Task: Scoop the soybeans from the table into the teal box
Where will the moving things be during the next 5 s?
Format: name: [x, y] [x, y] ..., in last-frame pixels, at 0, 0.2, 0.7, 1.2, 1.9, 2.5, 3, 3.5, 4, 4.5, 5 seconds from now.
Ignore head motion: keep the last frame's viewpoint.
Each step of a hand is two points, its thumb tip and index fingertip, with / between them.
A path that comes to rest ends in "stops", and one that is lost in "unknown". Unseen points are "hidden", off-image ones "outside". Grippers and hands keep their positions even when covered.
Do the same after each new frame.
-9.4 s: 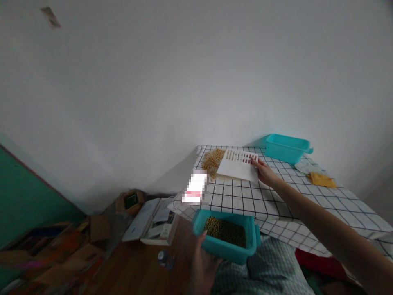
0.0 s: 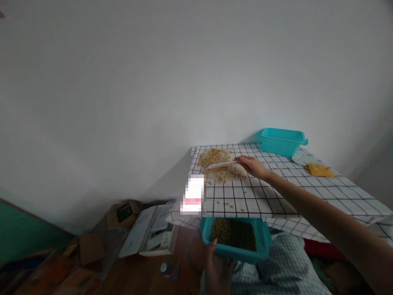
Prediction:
white slotted plastic divider: [223, 166] [226, 170] [227, 175] [250, 180] [254, 195] [252, 201] [272, 205] [266, 209] [252, 214] [241, 218] [232, 213]
right hand: [238, 163]/[232, 164] [244, 166]/[238, 168] [249, 174]/[240, 174] [267, 179]/[256, 177] [274, 211]/[259, 201] [277, 220]/[260, 208] [285, 206]/[279, 194] [281, 210]/[275, 199] [267, 214]/[259, 201] [254, 216]/[246, 204] [254, 220]/[242, 210]

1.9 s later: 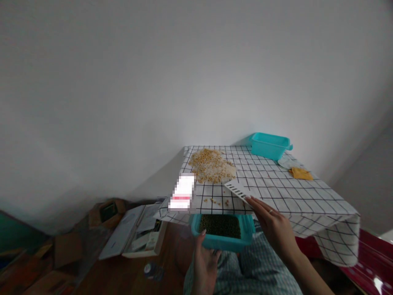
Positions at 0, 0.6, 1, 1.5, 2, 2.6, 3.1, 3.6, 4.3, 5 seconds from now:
white slotted plastic divider: [241, 194] [238, 199] [255, 203] [249, 207] [237, 211] [226, 215] [218, 209] [217, 214] [210, 216] [253, 188]
left hand: [204, 231]/[204, 223] [203, 233]/[204, 225] [208, 234]/[208, 229] [208, 235]/[208, 230] unknown
right hand: [257, 209]/[244, 199] [258, 217]/[244, 206] [266, 204]/[262, 193] [262, 207]/[259, 198] [249, 211]/[244, 199] [238, 212]/[232, 201] [237, 215]/[227, 206] [241, 225]/[229, 216] [235, 218]/[220, 217] [271, 184]/[266, 181]

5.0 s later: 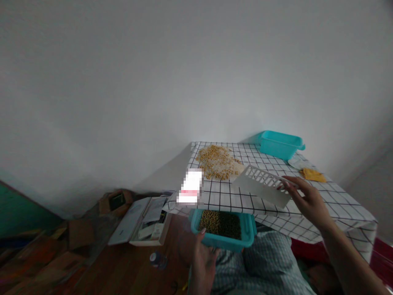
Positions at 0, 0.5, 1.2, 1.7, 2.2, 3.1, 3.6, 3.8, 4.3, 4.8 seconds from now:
white slotted plastic divider: [262, 186] [243, 171] [239, 154] [239, 157] [232, 166] [270, 178] [251, 183] [246, 180] [239, 173] [253, 173]
right hand: [283, 184]/[277, 181] [248, 159]/[247, 162] [247, 150]/[243, 149] [250, 154]/[244, 151] [250, 166]/[242, 164] [282, 173]/[279, 170] [257, 180]/[252, 176] [249, 181]/[242, 175] [236, 175]/[233, 163] [261, 166]/[255, 164]

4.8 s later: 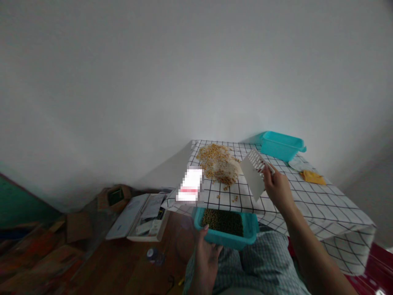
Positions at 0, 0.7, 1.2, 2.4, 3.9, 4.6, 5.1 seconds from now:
white slotted plastic divider: [254, 173] [244, 186] [243, 186] [243, 184] [254, 211] [248, 197] [241, 199]
right hand: [262, 166]/[256, 164] [257, 189]/[245, 186] [256, 188]/[244, 184] [254, 186]/[241, 180] [276, 219]/[259, 209] [265, 201]/[248, 195] [262, 203]/[246, 196]

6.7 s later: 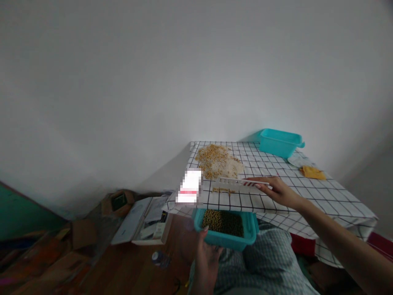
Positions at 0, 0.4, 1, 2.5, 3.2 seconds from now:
white slotted plastic divider: [240, 186] [239, 186] [242, 190] [245, 192] [243, 187]
right hand: [254, 185]/[241, 180] [251, 185]/[238, 182] [255, 187]/[242, 183] stops

